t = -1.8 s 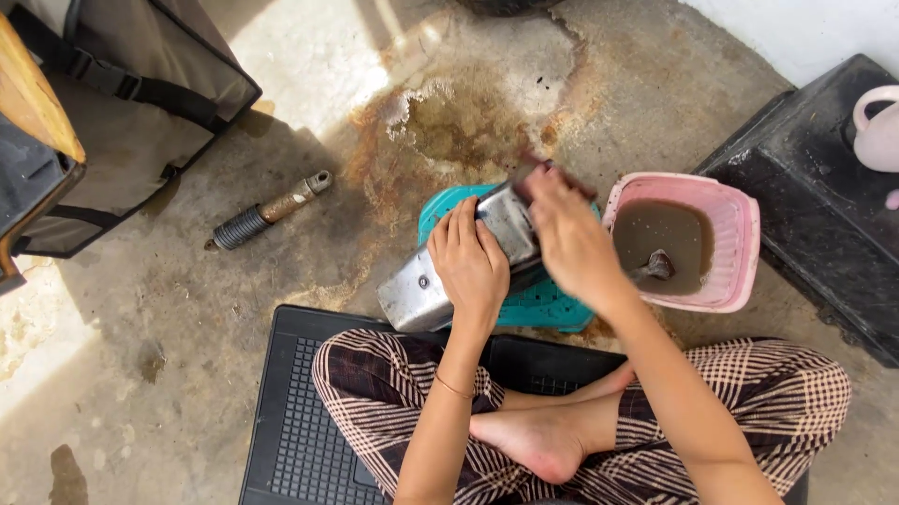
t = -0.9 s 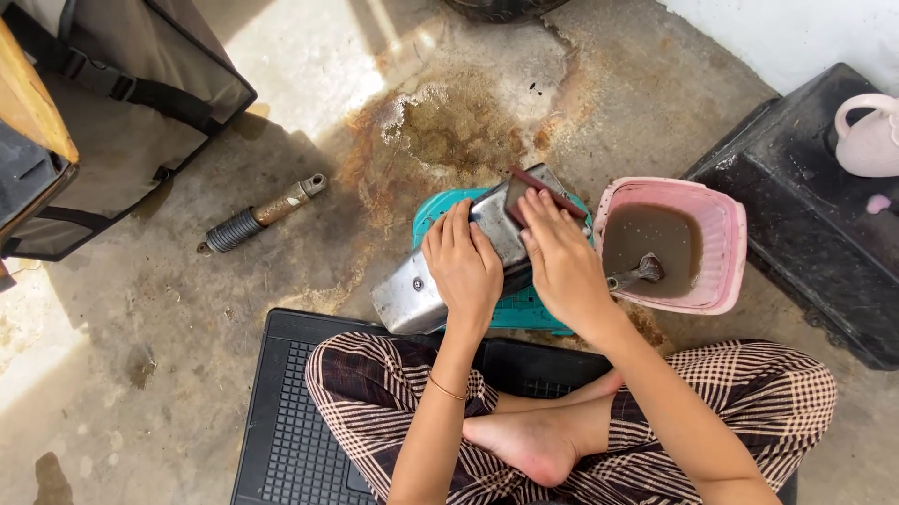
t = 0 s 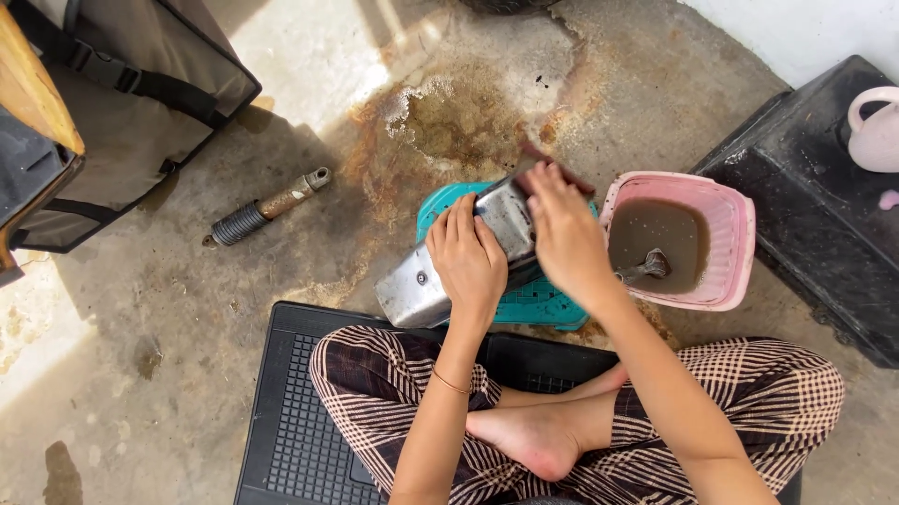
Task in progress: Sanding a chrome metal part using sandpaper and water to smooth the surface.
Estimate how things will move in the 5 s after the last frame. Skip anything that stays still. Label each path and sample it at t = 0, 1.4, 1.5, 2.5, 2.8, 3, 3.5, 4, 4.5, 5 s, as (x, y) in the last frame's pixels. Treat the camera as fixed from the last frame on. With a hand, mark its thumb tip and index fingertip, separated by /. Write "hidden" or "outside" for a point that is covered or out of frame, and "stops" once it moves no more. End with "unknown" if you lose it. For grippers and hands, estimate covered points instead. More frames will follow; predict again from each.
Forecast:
dark red sandpaper: (551, 173) (546, 196) (574, 167) (577, 171) (575, 169) (557, 184) (550, 164) (561, 150) (527, 181) (560, 154)
right hand: (534, 202)/(529, 174) (535, 221)/(530, 190) (554, 202)/(552, 172) (560, 201)/(557, 173) (561, 195)/(558, 168) (543, 208)/(538, 180) (533, 190)/(528, 164) (539, 183)/(536, 157) (519, 208)/(512, 178) (537, 191)/(535, 164)

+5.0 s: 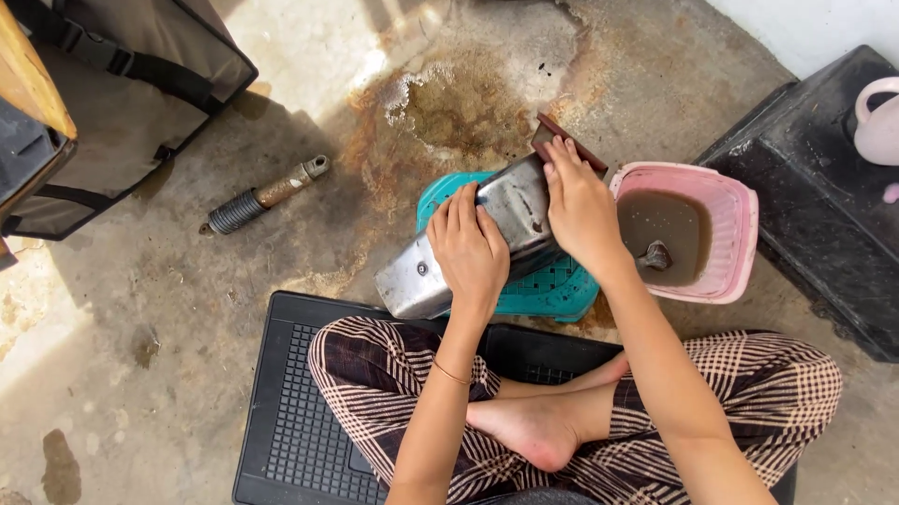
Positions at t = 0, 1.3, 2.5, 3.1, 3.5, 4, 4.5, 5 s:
dark red sandpaper: (565, 144) (568, 143) (538, 167) (529, 170) (547, 166) (557, 145) (563, 149) (538, 172)
right hand: (540, 182)/(539, 154) (545, 168)/(545, 145) (527, 188)/(522, 160) (520, 194)/(514, 164) (529, 185)/(523, 160) (539, 171)/(534, 149) (541, 180)/(539, 152) (528, 197)/(522, 166)

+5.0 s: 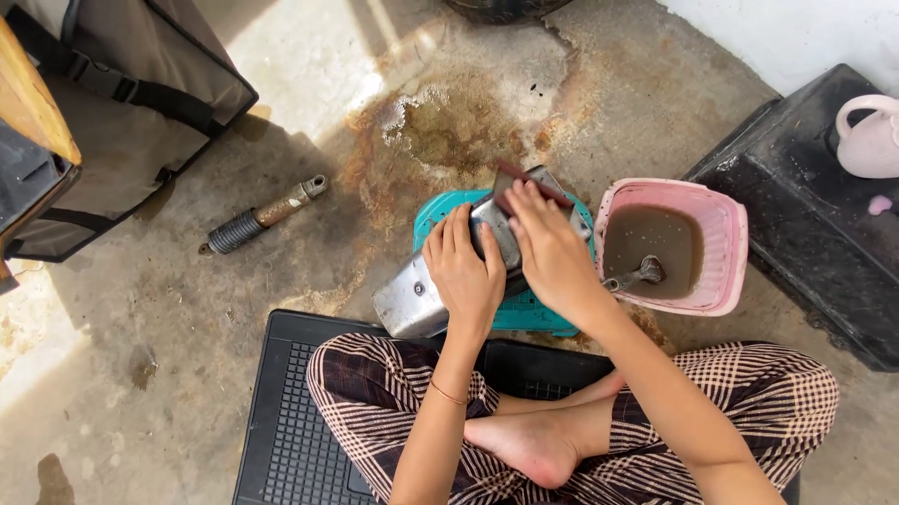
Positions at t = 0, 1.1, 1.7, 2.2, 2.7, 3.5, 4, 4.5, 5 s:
dark red sandpaper: (528, 189) (556, 162) (631, 201) (640, 234) (697, 216) (734, 232) (735, 244) (722, 244) (701, 265)
right hand: (519, 214)/(513, 184) (539, 191)/(537, 165) (644, 195)/(636, 187) (641, 256)/(639, 245) (709, 233)/(727, 225) (750, 248)/(764, 244) (746, 258)/(756, 255) (723, 270)/(723, 247) (693, 272)/(699, 262)

